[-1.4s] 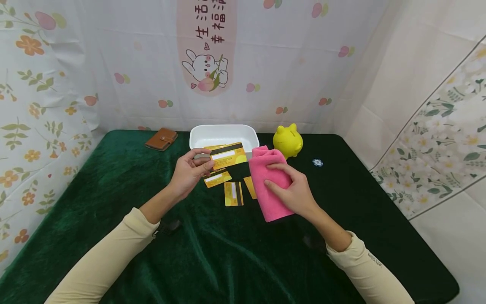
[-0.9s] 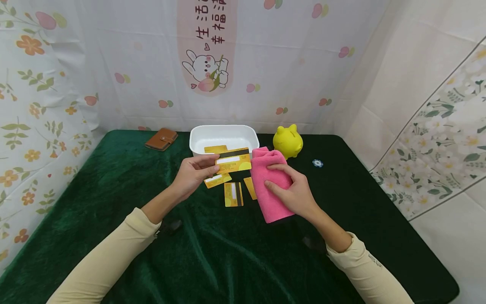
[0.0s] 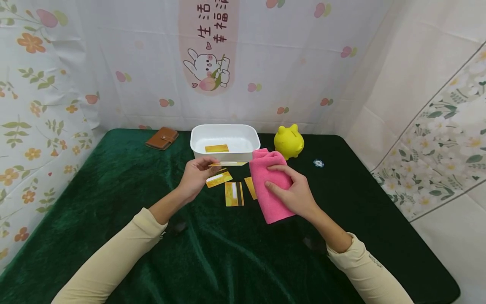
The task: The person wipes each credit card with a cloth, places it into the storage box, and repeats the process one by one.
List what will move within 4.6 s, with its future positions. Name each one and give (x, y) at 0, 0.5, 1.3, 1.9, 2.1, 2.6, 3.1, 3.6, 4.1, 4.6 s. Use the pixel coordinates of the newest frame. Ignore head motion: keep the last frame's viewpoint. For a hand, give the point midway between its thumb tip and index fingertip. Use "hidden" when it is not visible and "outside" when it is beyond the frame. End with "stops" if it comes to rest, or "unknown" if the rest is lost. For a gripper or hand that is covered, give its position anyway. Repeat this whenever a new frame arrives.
pink cloth: (272, 186) (272, 185) (282, 176) (271, 175) (270, 175) (267, 173) (261, 175) (252, 175) (246, 177) (251, 185)
gold credit card: (228, 164) (231, 159) (237, 164) (238, 164) (238, 164) (237, 165) (236, 165) (229, 167) (227, 161) (225, 155)
right hand: (270, 177) (271, 177) (281, 168) (270, 169) (271, 170) (265, 169) (259, 170) (250, 172) (245, 172) (249, 179)

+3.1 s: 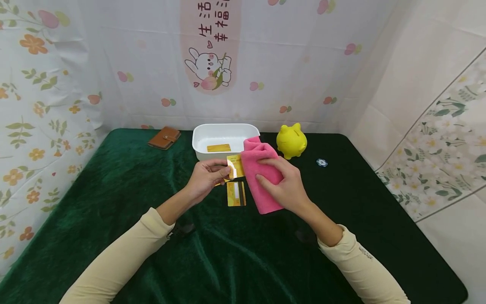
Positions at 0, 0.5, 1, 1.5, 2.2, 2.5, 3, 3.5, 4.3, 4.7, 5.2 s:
pink cloth: (263, 175) (253, 175) (247, 177) (253, 186) (260, 184) (262, 185) (264, 186) (265, 187) (267, 189) stops
gold credit card: (237, 165) (230, 167) (228, 161) (227, 155) (219, 142) (220, 139) (218, 139) (217, 140) (212, 145) stops
left hand: (232, 166) (231, 166) (228, 162) (220, 157) (208, 143) (209, 139) (209, 137) (210, 137) (211, 148) (216, 160) (215, 174)
right hand: (261, 171) (251, 172) (246, 173) (251, 179) (259, 177) (261, 177) (262, 178) (263, 178) (265, 180) stops

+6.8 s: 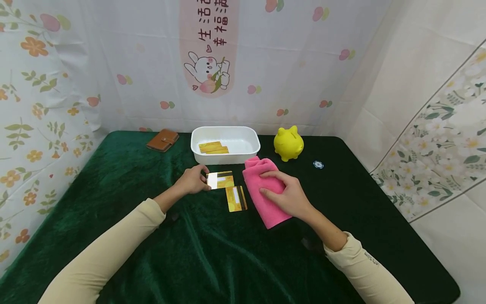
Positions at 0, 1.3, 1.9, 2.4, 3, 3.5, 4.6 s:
pink cloth: (267, 192) (269, 192) (271, 191) (271, 187) (268, 180) (264, 172) (260, 172)
gold credit card: (220, 180) (224, 170) (231, 170) (233, 169) stops
left hand: (212, 181) (214, 168) (219, 170) (221, 169) (224, 169) (226, 166) (229, 165)
right hand: (264, 184) (267, 184) (268, 184) (269, 178) (267, 173) (265, 166) (259, 166)

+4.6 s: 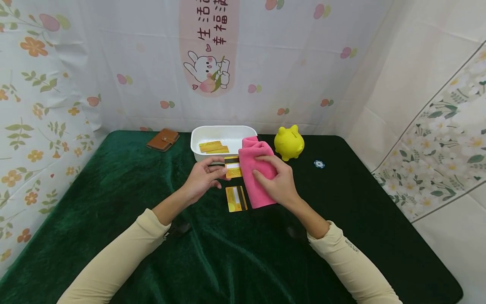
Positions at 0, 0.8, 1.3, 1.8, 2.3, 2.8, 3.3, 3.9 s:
pink cloth: (259, 172) (248, 173) (246, 176) (251, 186) (260, 188) (264, 187) stops
gold credit card: (234, 167) (227, 171) (228, 163) (229, 155) (229, 154) (228, 155) (230, 157) (232, 157)
left hand: (229, 165) (229, 165) (226, 163) (220, 157) (218, 155) (214, 156) (218, 158) (221, 162)
right hand: (258, 166) (245, 167) (244, 170) (250, 179) (258, 179) (263, 178) stops

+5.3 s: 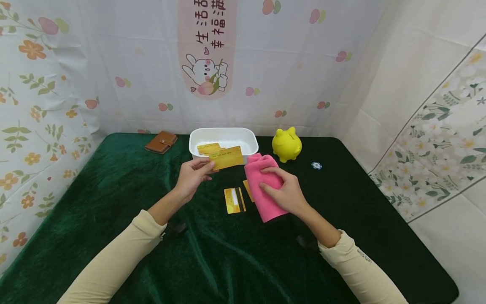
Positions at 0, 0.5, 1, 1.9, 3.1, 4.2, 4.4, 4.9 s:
pink cloth: (266, 187) (266, 181) (263, 177) (259, 176) (241, 178) (256, 186) stops
gold credit card: (226, 158) (229, 163) (230, 166) (231, 167) hidden (216, 149) (215, 146) (213, 144)
left hand: (217, 162) (219, 164) (220, 166) (224, 168) (222, 165) (206, 151) (205, 148) (204, 144)
right hand: (265, 178) (265, 173) (263, 171) (257, 169) (239, 173) (255, 178) stops

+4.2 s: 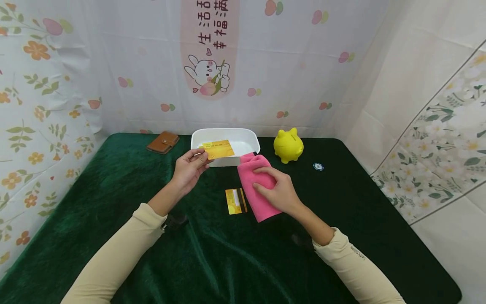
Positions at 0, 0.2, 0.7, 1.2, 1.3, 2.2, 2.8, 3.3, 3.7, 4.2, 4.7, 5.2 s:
pink cloth: (258, 187) (259, 188) (260, 190) (261, 191) (261, 192) (269, 195) (270, 195) stops
left hand: (208, 152) (207, 148) (206, 144) (209, 156) (209, 157) (233, 187) (238, 191) (238, 193) (238, 194) (237, 194) (238, 192) (235, 191)
right hand: (257, 179) (258, 180) (259, 181) (258, 182) (258, 182) (265, 187) (267, 187) stops

